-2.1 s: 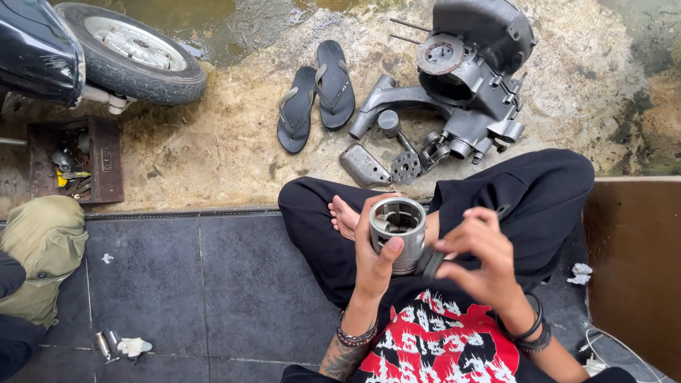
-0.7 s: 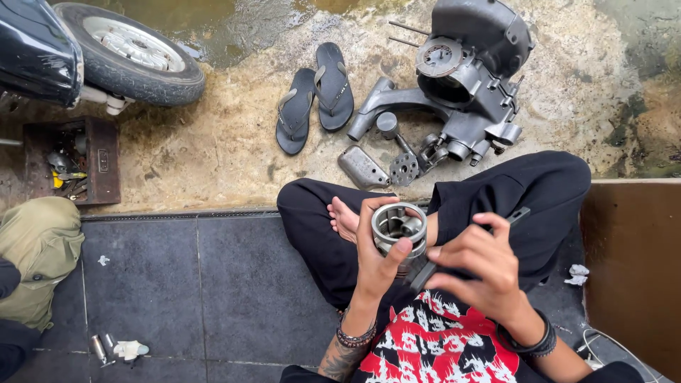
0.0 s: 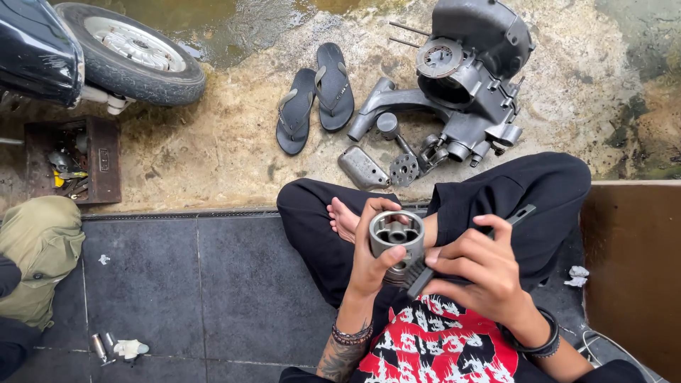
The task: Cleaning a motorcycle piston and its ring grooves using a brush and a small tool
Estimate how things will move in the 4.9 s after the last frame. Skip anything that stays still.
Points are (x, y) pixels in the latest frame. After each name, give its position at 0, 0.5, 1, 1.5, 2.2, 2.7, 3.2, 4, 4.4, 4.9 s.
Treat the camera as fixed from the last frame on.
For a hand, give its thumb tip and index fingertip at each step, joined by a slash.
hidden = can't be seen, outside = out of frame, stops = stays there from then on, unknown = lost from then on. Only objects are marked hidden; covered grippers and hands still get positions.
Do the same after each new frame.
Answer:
silver metal piston: (397, 242) (396, 240) (395, 243) (408, 236) (401, 234) (391, 230) (426, 213) (422, 221) (424, 226) (417, 222)
black cleaning brush: (460, 255) (455, 251) (458, 253) (479, 235) (463, 250) (432, 258) (449, 229) (435, 228) (424, 244) (427, 223)
left hand: (408, 249)/(397, 209) (381, 232)/(396, 198) (402, 242)/(400, 210) (406, 233)/(397, 192) (385, 223)/(401, 197) (363, 217)/(386, 194) (405, 196)/(416, 195) (408, 208)/(422, 206) (411, 208)/(424, 209) (405, 208)/(413, 209)
right hand: (422, 277)/(433, 257) (423, 274)/(432, 256) (428, 276)/(435, 256) (430, 260)/(440, 243) (422, 266)/(433, 251) (425, 269)/(437, 257) (419, 243)/(439, 202) (437, 239)/(432, 215) (426, 250)/(414, 232) (426, 227)/(416, 208)

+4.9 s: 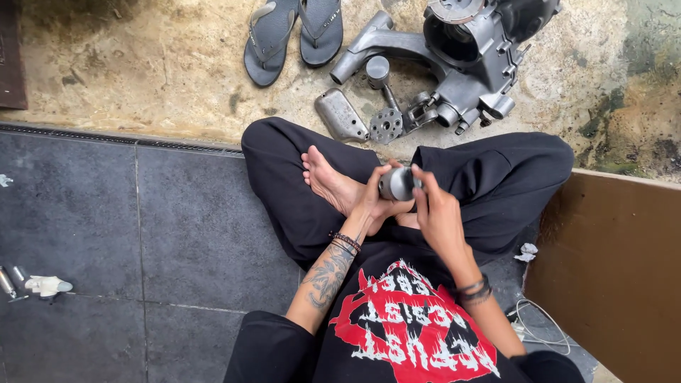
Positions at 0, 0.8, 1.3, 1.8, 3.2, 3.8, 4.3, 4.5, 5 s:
black cleaning brush: (417, 188) (440, 186) (438, 190) (445, 180) (436, 167) (384, 207) (385, 195) (414, 172) (407, 195)
right hand: (415, 192)/(409, 171) (441, 198)/(439, 166) (435, 203)/(425, 172) (441, 193)/(437, 163) (426, 185)/(419, 152) (394, 213)/(380, 192) (394, 210)/(382, 184) (415, 185)/(409, 157) (413, 210)/(400, 187)

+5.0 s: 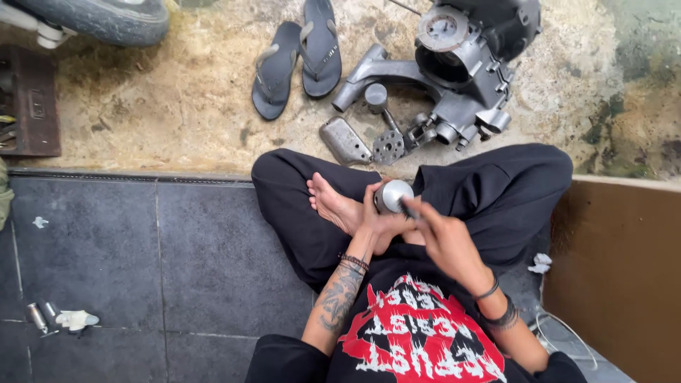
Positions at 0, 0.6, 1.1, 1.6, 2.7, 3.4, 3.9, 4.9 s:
silver metal piston: (394, 197) (401, 194) (415, 197) (410, 195) (405, 194) (398, 192) (407, 202) (406, 204)
black cleaning brush: (411, 211) (412, 201) (441, 175) (422, 192) (394, 213) (420, 200) (422, 187) (423, 190)
left hand: (382, 184)/(390, 183) (388, 180)/(398, 180) (417, 204)/(418, 183) (408, 181)/(404, 171) (396, 187)/(416, 188) (382, 178)/(403, 167) (394, 180)/(416, 186) (393, 183)/(409, 184)
right hand: (418, 226)/(403, 203) (417, 212)/(407, 189) (445, 182)/(444, 153) (431, 203)/(420, 179) (408, 225)/(395, 204) (423, 210)/(416, 188) (430, 203)/(420, 186) (428, 207)/(414, 187)

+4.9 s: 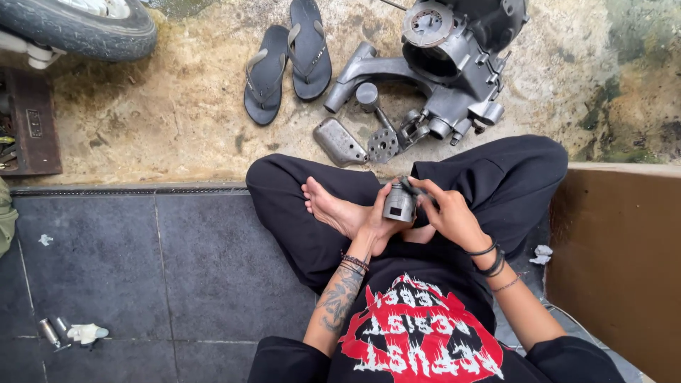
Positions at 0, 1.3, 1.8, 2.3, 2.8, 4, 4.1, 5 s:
silver metal piston: (400, 203) (397, 197) (390, 198) (392, 201) (390, 197) (386, 201) (388, 203) (389, 207)
black cleaning brush: (413, 189) (410, 180) hidden hidden hidden (405, 200) (408, 197) (404, 205)
left hand: (385, 183)/(402, 183) (385, 185)/(392, 175) (374, 179)/(400, 181) (376, 183)/(399, 175) (372, 184)/(400, 176) (369, 181)/(406, 183) (373, 180)/(410, 184) (382, 183)/(411, 191)
right hand: (419, 206)/(404, 187) (414, 194)/(403, 175) (405, 203)/(393, 189) (410, 214)/(396, 196) (400, 218)/(388, 204) (409, 212)/(397, 195) (412, 206)/(401, 189) (408, 221)/(395, 205)

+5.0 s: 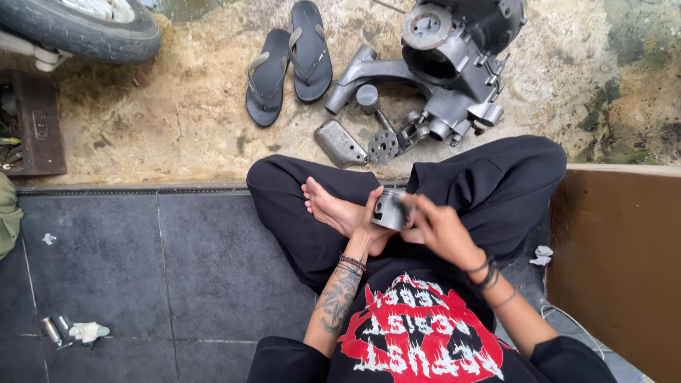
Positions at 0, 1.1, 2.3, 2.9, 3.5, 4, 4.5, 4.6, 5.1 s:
silver metal piston: (390, 210) (396, 206) (388, 202) (387, 199) (380, 231) (404, 315) (451, 346) (442, 338) (462, 293)
black cleaning brush: (405, 206) (416, 199) (407, 196) (380, 231) (573, 263) (491, 275) (464, 287) (449, 277) (475, 235)
left hand: (383, 185)/(412, 193) (373, 187)/(413, 199) (378, 189)/(398, 178) (375, 189)/(398, 176) (363, 229)/(398, 207) (400, 357)/(429, 315) (436, 377)/(468, 312) (430, 372)/(458, 306) (467, 329)/(481, 279)
right hand: (410, 223)/(397, 207) (421, 214)/(406, 196) (414, 206)/(405, 191) (391, 242)/(378, 219) (573, 258)/(587, 241) (477, 332)/(473, 274) (523, 256)/(508, 261) (505, 251)/(498, 260) (494, 265)/(460, 242)

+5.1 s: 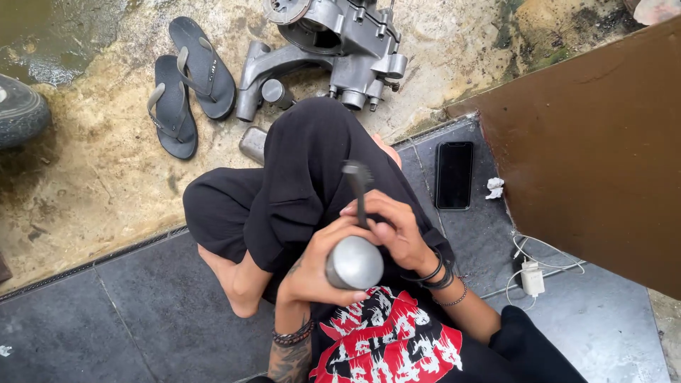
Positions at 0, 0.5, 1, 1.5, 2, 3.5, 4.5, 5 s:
silver metal piston: (353, 264) (364, 227) (328, 221) (316, 186) (328, 191) (309, 178) (291, 144) (330, 141)
black cleaning brush: (360, 197) (451, 163) (433, 179) (350, 190) (424, 172) (341, 162) (335, 90) (362, 94)
left hand: (364, 301)/(373, 241) (374, 260)/(391, 210) (323, 236)/(344, 187) (289, 188)/(317, 138) (311, 195)/(338, 149) (277, 178)/(314, 135) (280, 153)/(272, 134) (328, 146)/(316, 127)
right hand: (382, 221)/(352, 209) (447, 177)/(427, 181) (435, 191)/(419, 192) (366, 196)/(360, 211) (411, 178)/(408, 181) (354, 179)/(347, 153) (303, 113)/(307, 106) (336, 118)/(340, 114)

